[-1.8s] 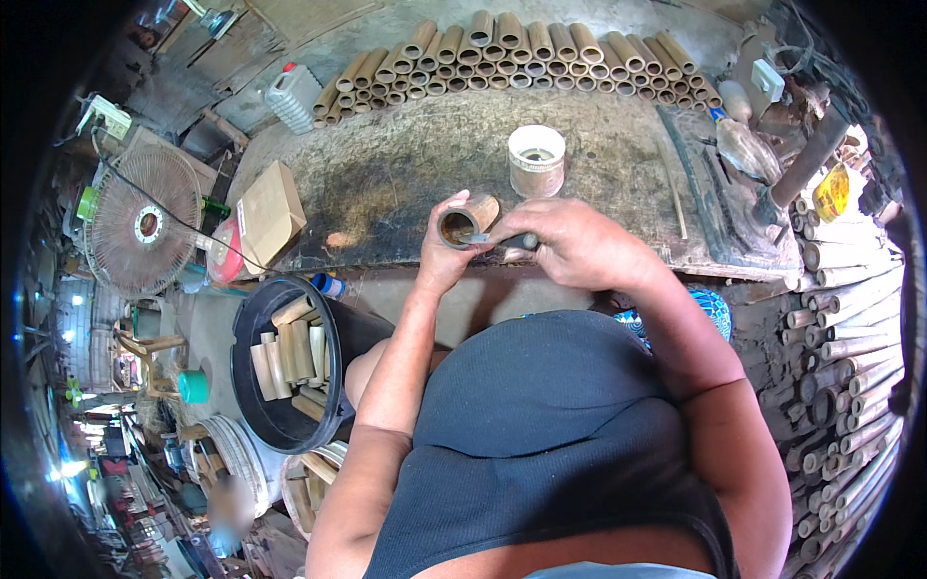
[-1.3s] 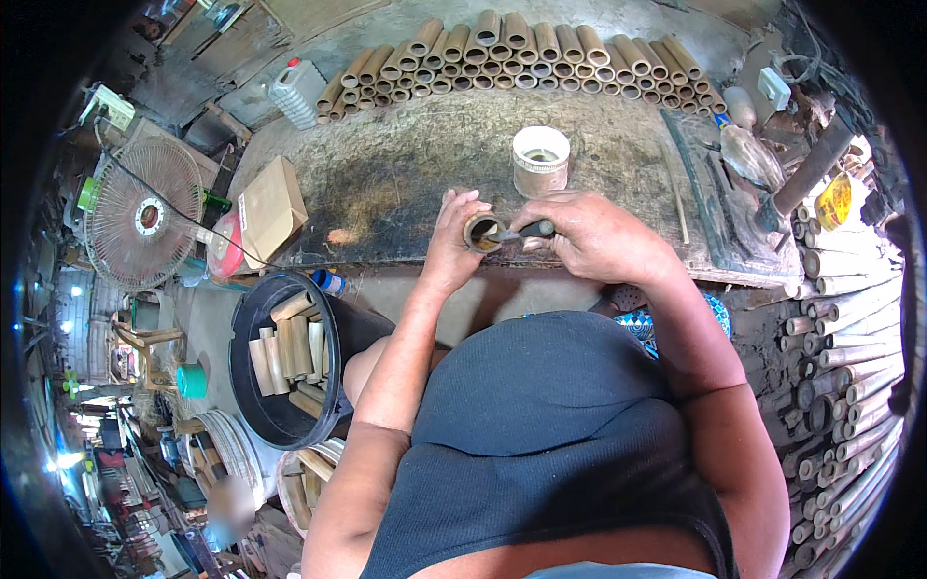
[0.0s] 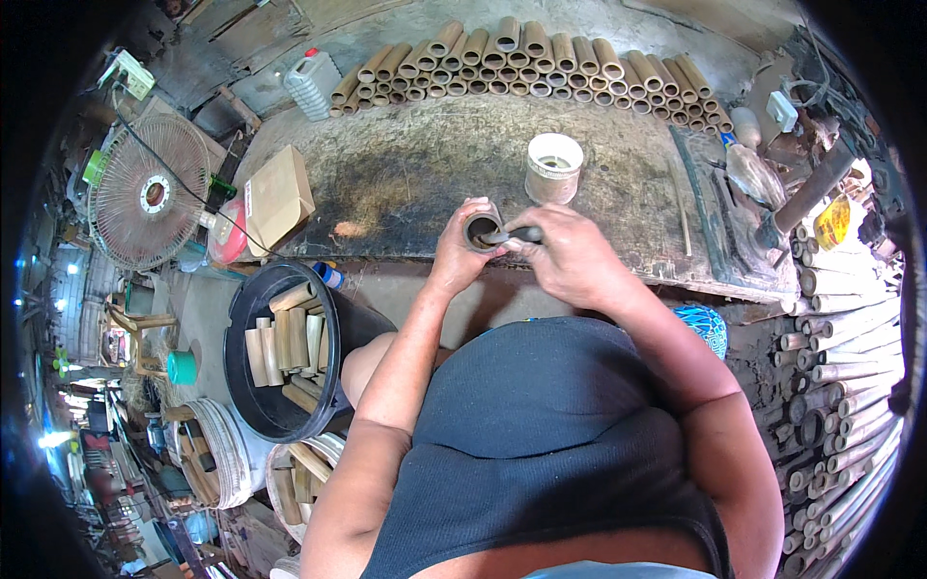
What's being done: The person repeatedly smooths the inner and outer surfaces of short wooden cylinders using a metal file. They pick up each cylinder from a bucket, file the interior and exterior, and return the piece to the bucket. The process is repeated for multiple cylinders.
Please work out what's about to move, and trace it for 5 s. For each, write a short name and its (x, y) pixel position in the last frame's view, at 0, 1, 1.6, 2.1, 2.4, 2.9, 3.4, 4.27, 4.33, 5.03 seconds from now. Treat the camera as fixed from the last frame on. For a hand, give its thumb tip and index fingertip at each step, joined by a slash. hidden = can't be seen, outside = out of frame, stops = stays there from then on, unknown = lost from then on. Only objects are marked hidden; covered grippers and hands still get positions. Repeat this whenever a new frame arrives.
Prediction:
metal file with dark handle: (513, 234) (506, 217) stops
left hand: (508, 250)/(488, 208) (505, 234)/(473, 203) (508, 235)/(474, 204) (516, 240)/(476, 209) (517, 243)/(483, 206) (514, 245)/(481, 206) (514, 239)/(481, 201) (511, 238)/(477, 208) (511, 237)/(475, 210) (514, 230)/(477, 208)
right hand: (522, 250)/(514, 231) (500, 223)/(503, 216) (494, 230)/(500, 218) (504, 234)/(502, 216) (505, 240)/(501, 220) (502, 232)/(504, 224) (509, 233)/(507, 219) (497, 231)/(499, 219) (495, 234)/(496, 220) (500, 231)/(505, 223)

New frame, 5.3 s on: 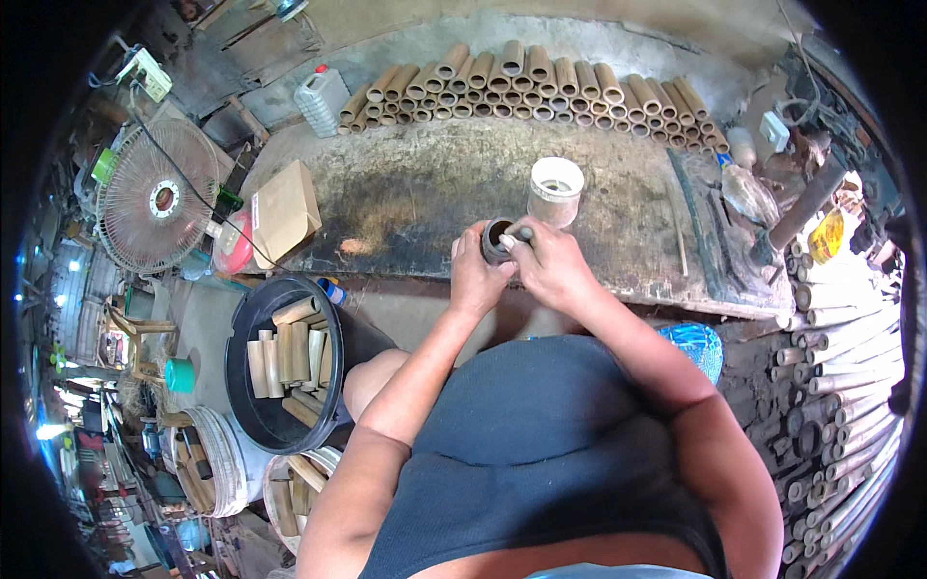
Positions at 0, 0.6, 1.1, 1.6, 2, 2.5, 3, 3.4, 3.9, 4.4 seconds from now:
metal file with dark handle: (520, 236) (602, 175) (588, 180) (596, 188) (555, 238) (548, 239) (566, 228) (565, 230) (549, 236) (532, 249)
short bamboo cylinder: (498, 242) (479, 240) (488, 245) (501, 250) stops
left hand: (517, 258)/(488, 224) (496, 236)/(453, 211) (477, 269)/(450, 244) (490, 284)/(466, 259) (492, 283)/(466, 260) (493, 283)/(468, 259) (492, 280)/(468, 261) (490, 278)/(468, 261) (486, 283)/(467, 262) (486, 286)/(472, 264)
right hand: (508, 243)/(513, 233) (630, 179)/(625, 173) (597, 178)/(600, 174) (610, 198)/(611, 187) (578, 232)/(573, 227) (570, 234)/(568, 231) (588, 221)/(585, 219) (585, 225)/(583, 223) (570, 235)/(567, 228) (548, 249)/(545, 242)

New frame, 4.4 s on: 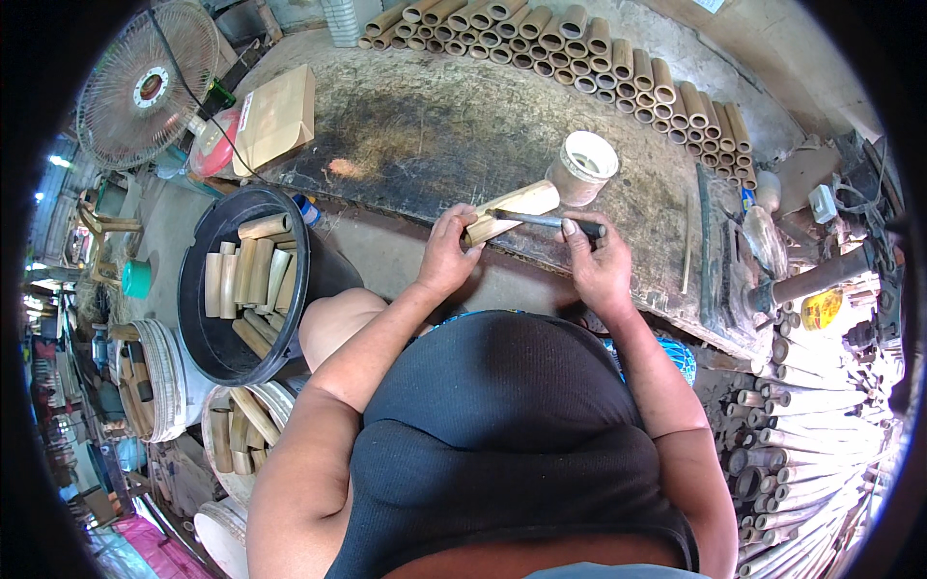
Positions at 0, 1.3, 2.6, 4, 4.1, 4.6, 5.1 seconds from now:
metal file with dark handle: (547, 221) (602, 201) (594, 216) (608, 210) (624, 205) (635, 171) (616, 147)
short bamboo cylinder: (511, 211) (508, 222) (513, 217) (514, 219) (507, 214) (298, 243) (207, 451)
left hand: (479, 243)/(472, 218) (485, 241)/(466, 221) (473, 224)/(481, 228) (469, 224)/(480, 226) (464, 220)/(475, 222) (257, 280)/(266, 276) (182, 467)/(191, 469)
right hand: (565, 227)/(563, 219) (620, 208)/(619, 202) (617, 221)/(616, 219) (638, 222)/(635, 218) (662, 216)/(650, 212) (691, 195)/(672, 192) (672, 167)/(655, 171)

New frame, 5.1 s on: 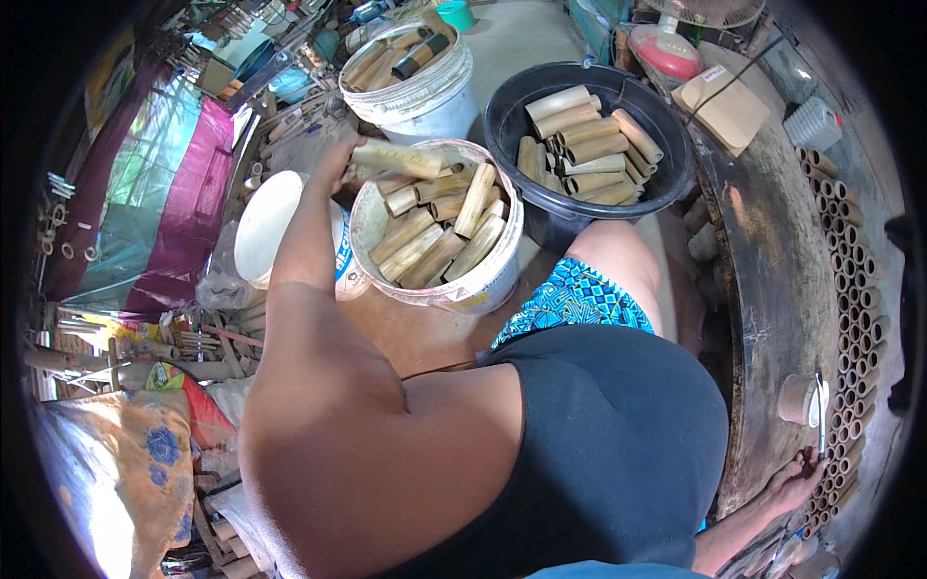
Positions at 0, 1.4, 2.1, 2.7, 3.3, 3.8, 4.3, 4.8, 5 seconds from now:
metal file with dark handle: (823, 417) (806, 415) (817, 445) (810, 441) (826, 419) (823, 404) stops
short bamboo cylinder: (597, 148) (599, 147) (584, 131) (780, 316) (782, 342) stops
left hand: (364, 137)/(364, 149) (570, 148)/(561, 146) (577, 114)/(574, 121) (787, 332)/(804, 299) (788, 362)/(803, 331) (789, 370)/(803, 333) (787, 374)/(805, 328) (787, 376)/(799, 330) (790, 376)/(796, 330)
right hand: (823, 464)/(817, 453) (815, 456)/(811, 447) (819, 461)/(818, 460) (806, 453)/(812, 452) (825, 451)/(828, 441) (823, 428)/(826, 420) (822, 424)/(827, 418) (815, 416)/(821, 413) (816, 418)/(824, 417)

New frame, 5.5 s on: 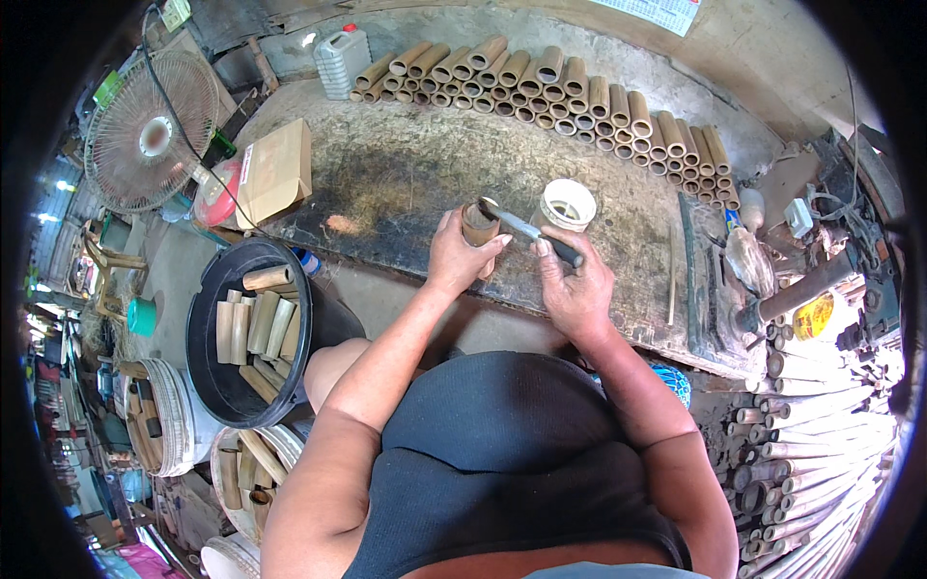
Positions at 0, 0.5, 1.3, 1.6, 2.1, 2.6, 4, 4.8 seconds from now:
metal file with dark handle: (532, 233) (548, 230) (558, 223) (604, 209) (611, 213) (579, 261) (542, 271) (546, 277)
short bamboo cylinder: (481, 232) (481, 232) (482, 234) (481, 236) (486, 234) (473, 233) (495, 247) (499, 250)
left hand: (507, 241)/(477, 214) (507, 240)/(471, 208) (508, 245)/(467, 211) (500, 246)/(472, 208) (498, 249)/(479, 211) (485, 257)/(498, 220) (505, 266)/(495, 221) (504, 269)/(497, 224)
right hand: (536, 250)/(547, 232) (549, 248)/(561, 232) (564, 238)/(576, 226) (611, 212)/(617, 207) (615, 222)/(622, 215) (595, 272)/(598, 258) (552, 286)/(555, 265) (547, 294)/(556, 275)

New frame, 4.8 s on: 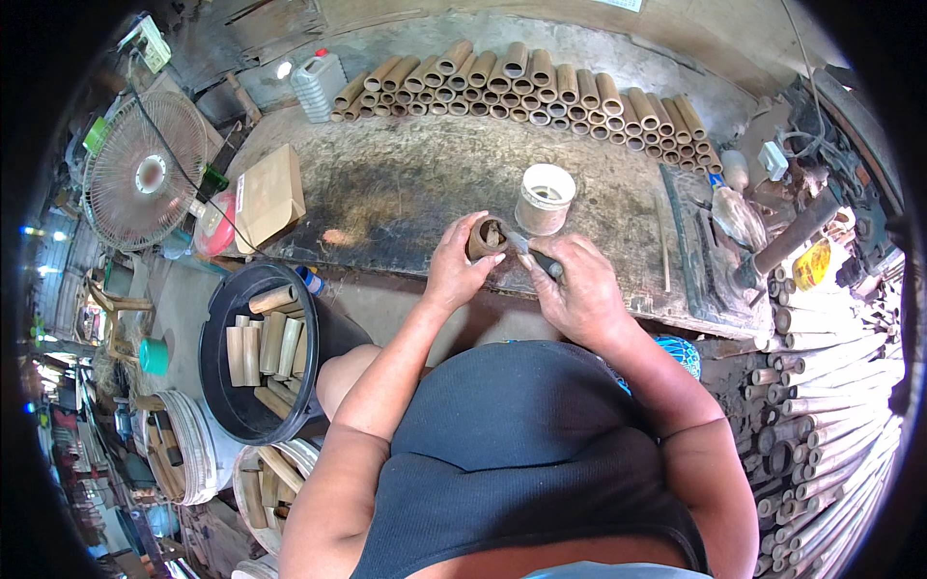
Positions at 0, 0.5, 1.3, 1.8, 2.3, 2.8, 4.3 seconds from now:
metal file with dark handle: (527, 250) (518, 261) (514, 252) (513, 255) (505, 251) stops
short bamboo cylinder: (487, 239) (482, 247) (479, 253) (481, 257) (477, 251) (479, 255) (475, 247)
left hand: (494, 256)/(482, 215) (502, 267)/(483, 222) (507, 269)/(480, 226) (505, 264)/(475, 225) (505, 261)/(468, 230) stops
right hand: (532, 267)/(536, 247) (524, 271)/(523, 252) (509, 258)/(509, 244) (506, 260)/(513, 251) (497, 261)/(504, 249) stops

